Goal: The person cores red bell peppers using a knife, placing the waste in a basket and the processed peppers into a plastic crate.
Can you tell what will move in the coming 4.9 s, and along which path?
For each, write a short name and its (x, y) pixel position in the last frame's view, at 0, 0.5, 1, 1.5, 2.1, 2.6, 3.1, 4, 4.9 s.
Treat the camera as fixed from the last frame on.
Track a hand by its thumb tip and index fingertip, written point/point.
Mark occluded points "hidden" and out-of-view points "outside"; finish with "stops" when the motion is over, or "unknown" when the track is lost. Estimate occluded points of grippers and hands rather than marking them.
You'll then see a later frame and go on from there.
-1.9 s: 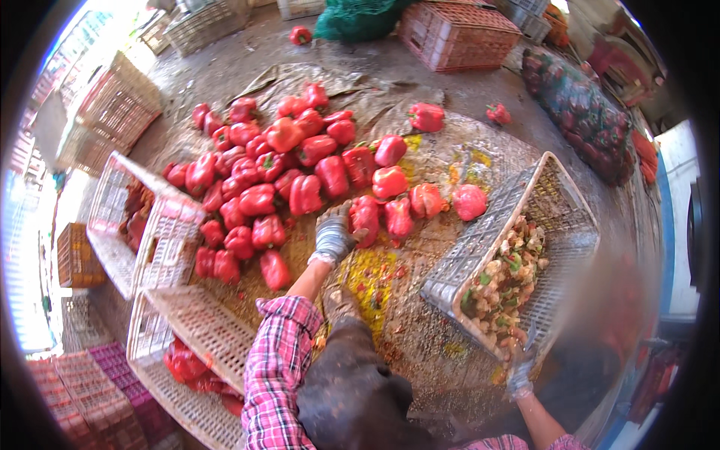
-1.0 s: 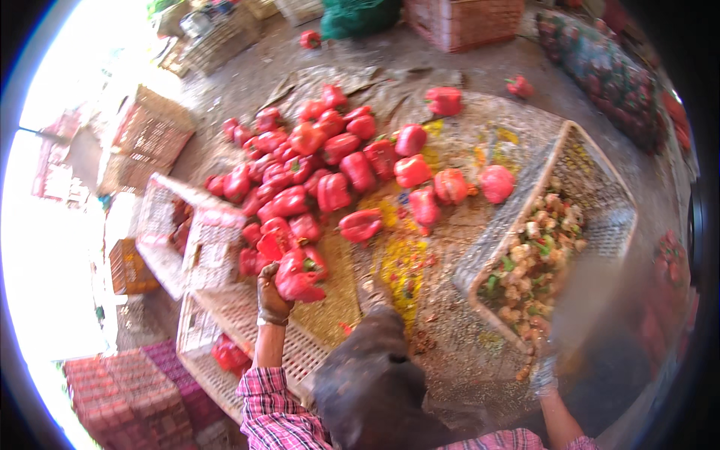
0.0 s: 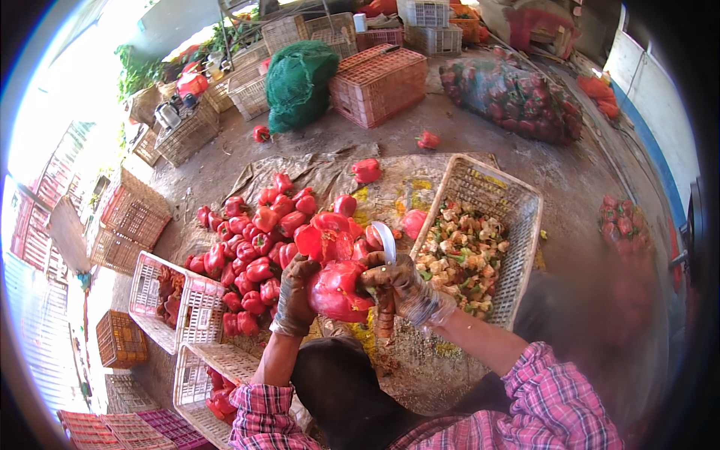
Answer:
curved knife with wooden handle: (386, 270) (480, 242) (476, 302) (462, 293) (419, 272) (440, 283) (482, 294) (466, 316) (425, 333)
split red bell pepper: (335, 270) (210, 343) hidden hidden hidden hidden hidden hidden hidden
red bell pepper: (319, 279) (319, 279) (318, 283) (320, 291) (388, 238) (405, 245) (274, 264) hidden hidden
red bell pepper: (362, 254) (362, 254) (362, 254) (362, 254) (362, 254) (362, 254) (362, 254) (357, 257) (424, 295)
left hand: (312, 265)/(319, 259) (197, 345)/(199, 335) (311, 299)/(303, 282) (318, 286)/(321, 286) (373, 226)/(385, 224) (383, 234)/(391, 230) (293, 283)/(278, 261) (360, 257)/(340, 251) (429, 298)/(403, 272)
right hand: (375, 277)/(366, 269) (460, 234)/(457, 228) (462, 292)/(461, 294) (447, 287)/(446, 293) (402, 264)/(398, 274) (423, 272)/(418, 283) (476, 268)/(470, 270) (458, 299)/(450, 308) (424, 339)/(419, 315)

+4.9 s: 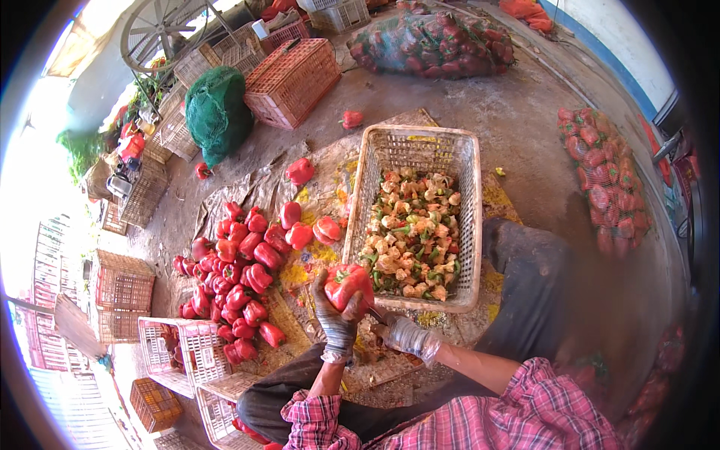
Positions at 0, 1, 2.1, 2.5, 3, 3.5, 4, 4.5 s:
curved knife with wooden handle: (377, 318) (412, 287) (397, 312) (401, 310) (410, 304) (442, 289) (432, 293) (401, 281)
red bell pepper: (349, 288) (388, 327) (386, 320) (391, 318) (359, 314) (224, 436) hidden hidden
orange-red bell pepper: (327, 231) (327, 231) (327, 231) (327, 231) (327, 231) (327, 231) (327, 225) (311, 249)
left hand: (355, 289)/(326, 271) (356, 328)/(370, 308) (399, 330)/(387, 311) (398, 333)/(392, 311) (359, 341)/(363, 328) (217, 426)/(204, 421) (336, 228)/(309, 225) (322, 261)/(305, 242)
right hand: (377, 325)/(367, 302) (406, 317)/(392, 303) (386, 328)/(381, 326) (390, 327)/(403, 333) (401, 290)/(387, 291) (430, 271)/(425, 276) (422, 284)/(421, 284) (395, 282)/(390, 274)

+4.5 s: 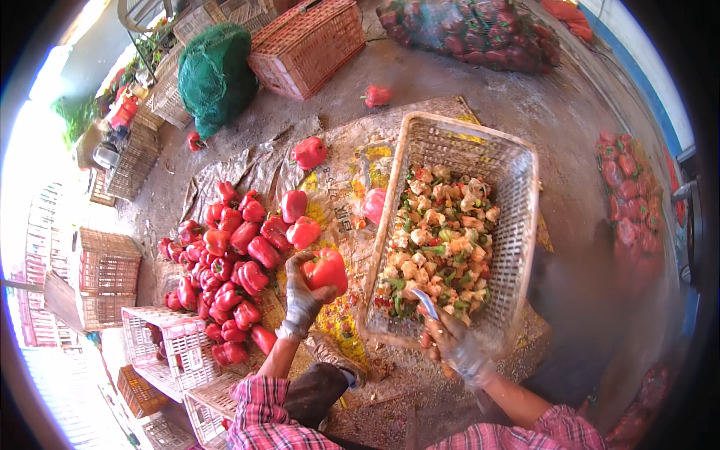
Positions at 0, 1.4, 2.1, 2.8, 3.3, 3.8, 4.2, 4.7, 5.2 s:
curved knife with wooden handle: (435, 324) (438, 351) (439, 358) (424, 362) (441, 362) (480, 316) (473, 326) (473, 330) (416, 333)
orange-red bell pepper: (325, 272) (422, 389) (427, 371) (416, 362) (376, 367) outside hidden hidden hidden
pinkish-red bell pepper: (375, 206) (375, 206) (375, 206) (375, 206) (375, 206) (375, 206) (374, 206) (369, 239) (301, 333)
left hand: (338, 287)/(317, 258) (412, 408)/(405, 356) (431, 387)/(411, 349) (392, 367)/(395, 352) (340, 374)/(357, 363) (206, 424)/(207, 427) (369, 224)/(363, 203) (364, 241)/(367, 229) (314, 339)/(290, 317)
right hand: (430, 326)/(423, 312) (430, 391)/(425, 353) (430, 372)/(418, 353) (401, 392)/(410, 363) (419, 379)/(414, 361) (465, 311)/(465, 308) (456, 319)/(455, 315) (456, 329)/(453, 327) (414, 344)/(409, 317)

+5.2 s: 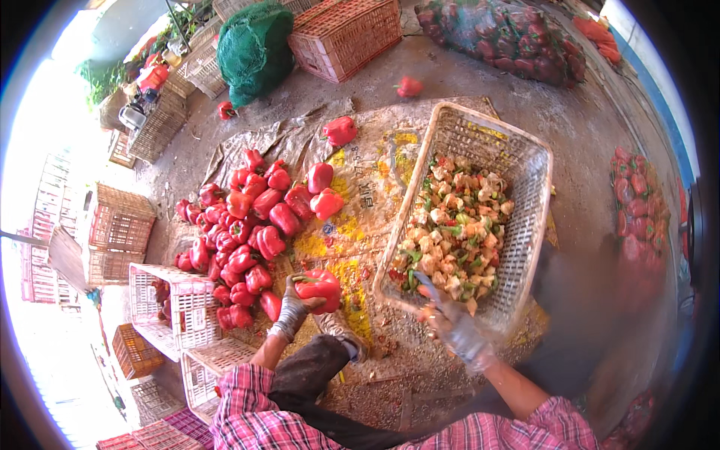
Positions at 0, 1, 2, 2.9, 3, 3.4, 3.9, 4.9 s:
curved knife with wooden handle: (433, 298) (438, 331) (471, 286) (430, 320) (426, 320) (428, 323) (466, 322) (488, 295)
pinkish-red bell pepper: (318, 290) (429, 360) (437, 344) (425, 343) (428, 344) (442, 367) (418, 326) hidden
left hand: (329, 300)/(307, 276) (422, 361)/(392, 313) (414, 362)/(408, 316) (409, 332)/(395, 303) (407, 329)/(405, 308) (398, 325)/(412, 323) (374, 308)/(387, 301) (253, 341)/(248, 338)
right hand: (430, 307)/(427, 282) (421, 351)/(421, 304) (464, 298)/(457, 293) (414, 344)/(409, 327) (415, 345)/(412, 322) (427, 347)/(420, 340) (471, 347)/(449, 336) (473, 293)/(478, 285)

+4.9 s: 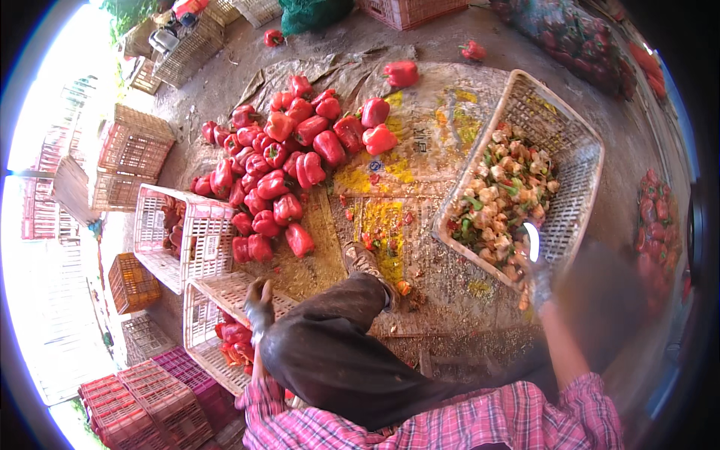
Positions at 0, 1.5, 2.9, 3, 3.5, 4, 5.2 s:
curved knife with wooden handle: (530, 259) (475, 301) (477, 270) (480, 268) (473, 267) (472, 267) (470, 280)
long red bell pepper: (298, 238) (458, 240) (437, 242) (439, 246) (435, 254) (429, 256) (427, 239)
left hand: (270, 283)/(264, 279) (488, 273)/(461, 227) (445, 257)/(447, 261) (451, 266)/(450, 265) (456, 284)/(452, 270) (446, 276)/(450, 273) (438, 264)/(434, 262)
right hand: (517, 254)/(519, 248) (468, 278)/(468, 258) (471, 285)/(476, 255) (470, 283)/(476, 254) (465, 274)/(469, 262) (458, 280)/(462, 255) (459, 269)/(467, 260)

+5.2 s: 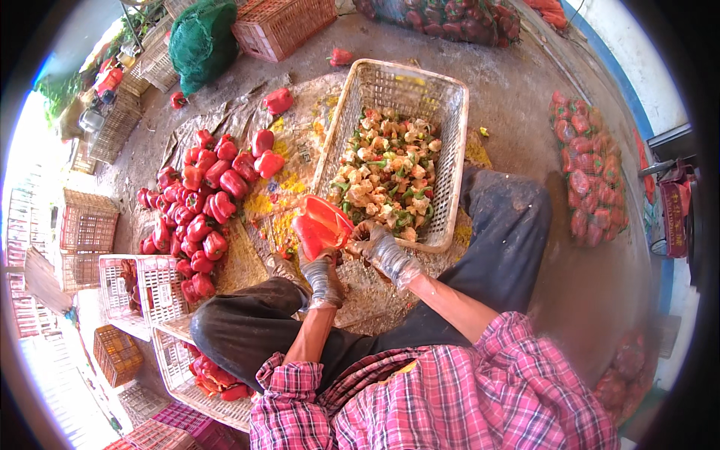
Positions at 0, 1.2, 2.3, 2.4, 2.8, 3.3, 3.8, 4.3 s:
curved knife with wooden handle: (360, 250) (393, 217) (395, 217) (395, 217) (395, 217) (392, 216) (402, 231) hidden
orange pepper scrap: hidden (284, 257) (351, 144) (351, 144) (351, 144) hidden hidden hidden
small pepper scrap: hidden (326, 273) (326, 273) (326, 273) (345, 290) (253, 157) hidden hidden
left hand: (328, 245)/(326, 245) (291, 260)/(275, 246) (280, 202)/(285, 201) (323, 260)/(316, 254) (355, 302)/(350, 294) (272, 178)/(269, 175) (271, 142)/(251, 133) (267, 151)/(250, 143)
right hand: (345, 243)/(352, 234) (377, 211)/(383, 204) (379, 211)/(383, 209) (379, 212)/(383, 211) (378, 213)/(382, 213) (376, 209)/(380, 208) (385, 220)/(387, 225) (377, 174)/(392, 178)

